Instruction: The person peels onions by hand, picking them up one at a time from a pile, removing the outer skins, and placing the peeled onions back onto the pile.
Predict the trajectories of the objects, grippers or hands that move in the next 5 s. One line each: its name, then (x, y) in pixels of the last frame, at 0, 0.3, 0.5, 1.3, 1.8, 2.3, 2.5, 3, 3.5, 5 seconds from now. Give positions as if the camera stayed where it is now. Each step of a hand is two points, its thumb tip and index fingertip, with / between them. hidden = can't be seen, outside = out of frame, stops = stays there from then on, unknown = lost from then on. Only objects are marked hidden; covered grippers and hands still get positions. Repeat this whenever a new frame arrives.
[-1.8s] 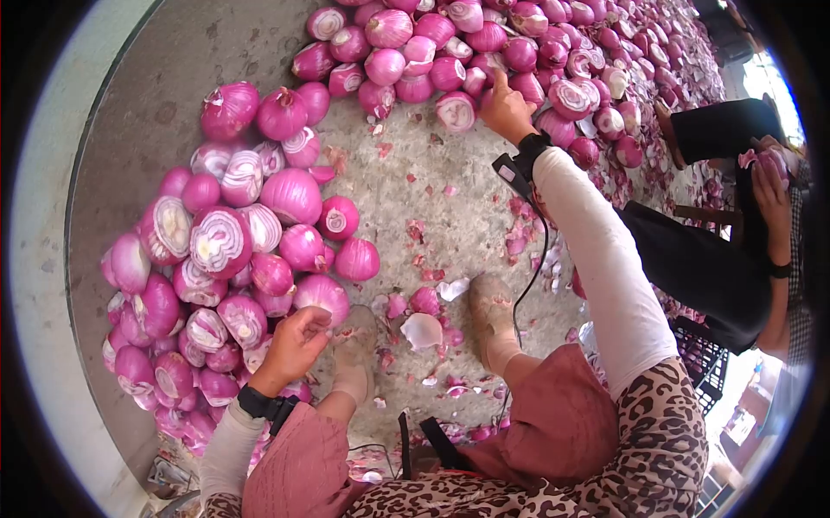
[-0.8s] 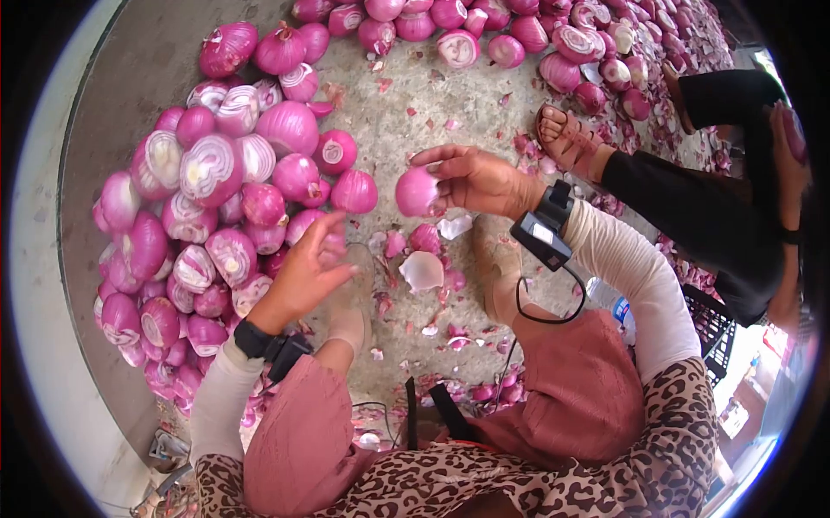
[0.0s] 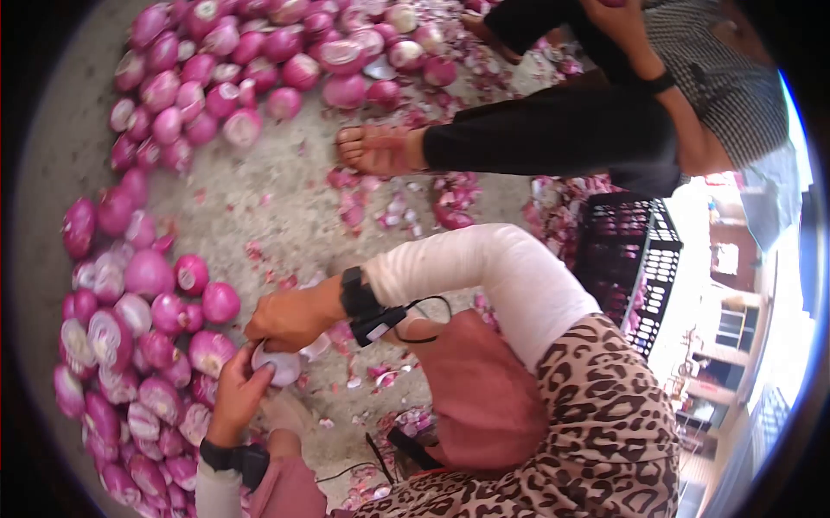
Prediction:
small pink onion piece with pale interior: (276, 364) (291, 369) (292, 369) (283, 372) (248, 366) (266, 360) (276, 351) (296, 352) hidden hidden
left hand: (269, 366)/(268, 341) (277, 368)/(282, 348) (276, 370)/(284, 355) (268, 366)/(275, 341) (250, 358)/(252, 341) (270, 361)/(260, 329) (274, 364)/(266, 331) (262, 374)/(264, 361) (262, 380)/(264, 369) (263, 380)/(265, 369)
right hand: (273, 347)/(267, 338) (281, 355)/(278, 346) (280, 357)/(280, 347) (271, 353)/(265, 350) (267, 318)/(262, 316) (280, 359)/(272, 344) (286, 342)/(276, 330) (312, 341)/(287, 334) (321, 332)/(305, 328) (312, 328)/(299, 321)

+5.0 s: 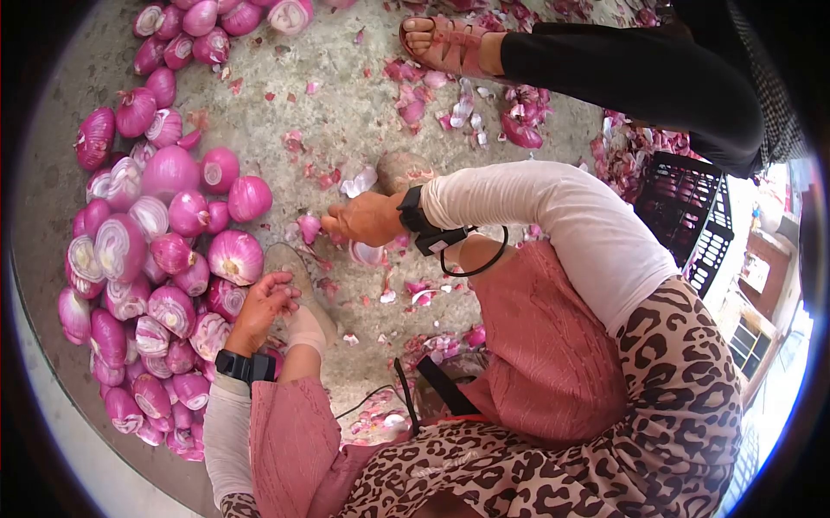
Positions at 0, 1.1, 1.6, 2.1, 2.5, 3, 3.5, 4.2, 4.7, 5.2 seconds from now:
right hand: (351, 231)/(337, 222) (598, 143)/(596, 132) (567, 152)/(566, 151) (503, 187)/(503, 184) (469, 146)/(467, 141) (414, 178)/(408, 172) (363, 189)/(349, 180) (347, 259)/(341, 257) (331, 156)/(322, 146) (296, 14)/outside

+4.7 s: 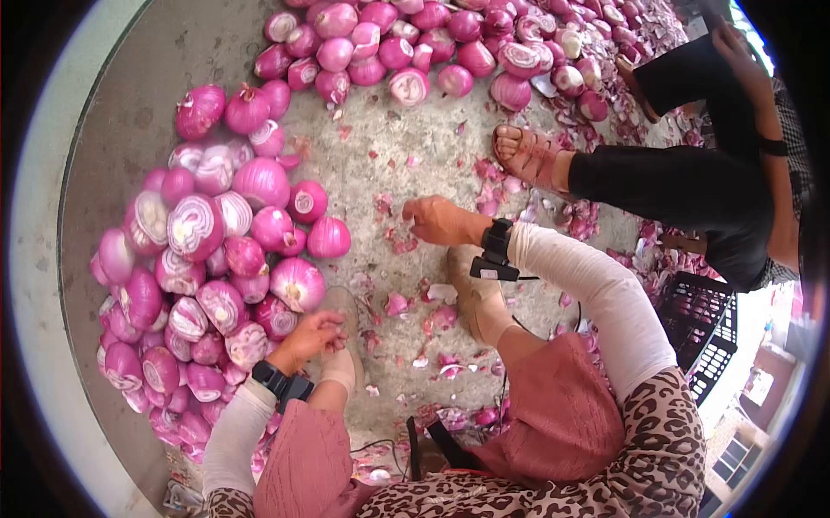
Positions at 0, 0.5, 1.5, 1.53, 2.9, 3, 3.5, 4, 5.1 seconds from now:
cut red onion with loose layers: hidden hidden hidden hidden (330, 180) (318, 222) (336, 275) (357, 283) (358, 298)
left hand: (338, 326)/(342, 317) (339, 327)/(343, 317) (330, 334)/(338, 321) (330, 334)/(337, 322) (322, 310)/(333, 293) (319, 296)/(329, 276) (341, 298)/(326, 244) (358, 314)/(347, 257) (357, 295)/(356, 269)
right hand: (416, 228)/(410, 217) (420, 91)/(422, 60) (408, 97)/(413, 67) (406, 95)/(412, 65) (343, 194)/(328, 162) (337, 238)/(311, 204) (363, 293)/(330, 241) (381, 295)/(348, 248) (383, 295)/(371, 276)

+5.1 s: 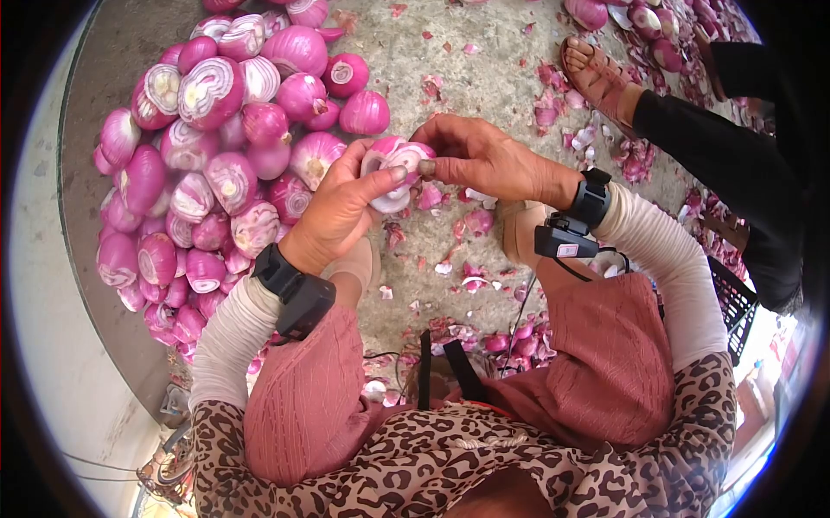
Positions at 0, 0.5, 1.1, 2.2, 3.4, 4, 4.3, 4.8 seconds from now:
cut red onion with loose layers: (394, 171) (394, 174) (396, 173) (402, 173) (395, 181) (418, 172) (423, 180) (433, 179)
left hand: (395, 164)/(397, 138) (403, 179)/(393, 142) (406, 182)/(393, 146) (410, 187)/(399, 144) (376, 162)/(395, 148) (381, 155)/(398, 147) (384, 161)/(405, 154) (374, 156)/(402, 148)
right hand: (426, 170)/(414, 148) (439, 168)/(411, 144) (438, 169)/(409, 146) (451, 166)/(422, 143) (452, 199)/(418, 152) (441, 181)/(428, 149) (443, 197)/(416, 161) (448, 194)/(429, 159)

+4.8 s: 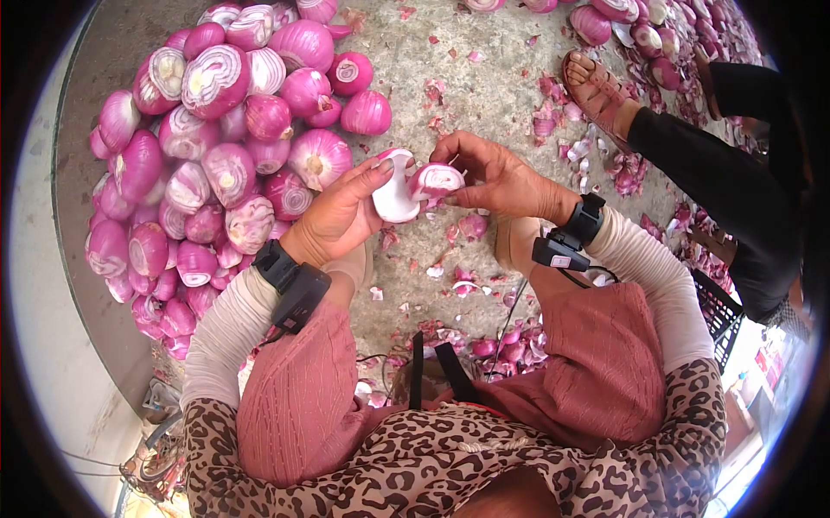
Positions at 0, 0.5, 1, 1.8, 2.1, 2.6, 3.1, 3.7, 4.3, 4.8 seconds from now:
cut red onion with loose layers: (436, 183) (422, 184) (440, 179) (442, 192) (424, 209) (410, 209) (434, 221) (440, 221) (415, 210) (227, 195)
thick curved onion layer: (394, 188) (394, 178) (399, 180) (386, 216) (404, 224) (402, 235) (423, 220) (449, 202) (505, 198) hidden
left hand: (381, 156)/(406, 150) (411, 192)/(411, 149) (404, 193)/(413, 150) (380, 154)/(411, 173) (403, 170)/(427, 168) (397, 176)/(429, 181) (412, 202)/(430, 192) (419, 211)/(440, 196) (394, 192)/(421, 187) (203, 180)/(247, 170)
right hand: (450, 198)/(434, 162) (444, 206)/(431, 162) (456, 170)/(444, 168) (456, 205)/(434, 172) (442, 216)/(423, 186) (448, 200)/(426, 157) (454, 221)/(408, 187) (456, 224)/(440, 191) (511, 177)/(496, 161) (584, 179)/(578, 161)

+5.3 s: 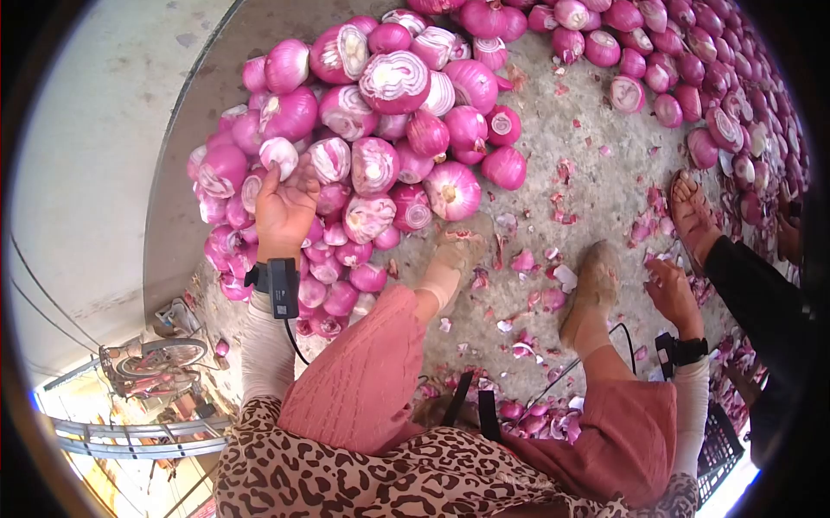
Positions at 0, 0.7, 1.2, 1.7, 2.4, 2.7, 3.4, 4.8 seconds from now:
cut red onion with loose layers: (278, 157) (291, 166) (293, 174) hidden hidden hidden hidden hidden
left hand: (273, 159)/(289, 152) (285, 177)/(298, 185) (334, 236)/(353, 233) (283, 285)/(317, 271) unknown
right hand: (651, 284)/(651, 265) (646, 282)/(646, 265) (657, 304)/(659, 286) (708, 401)/(717, 370) outside (447, 511)/(420, 502) outside unknown

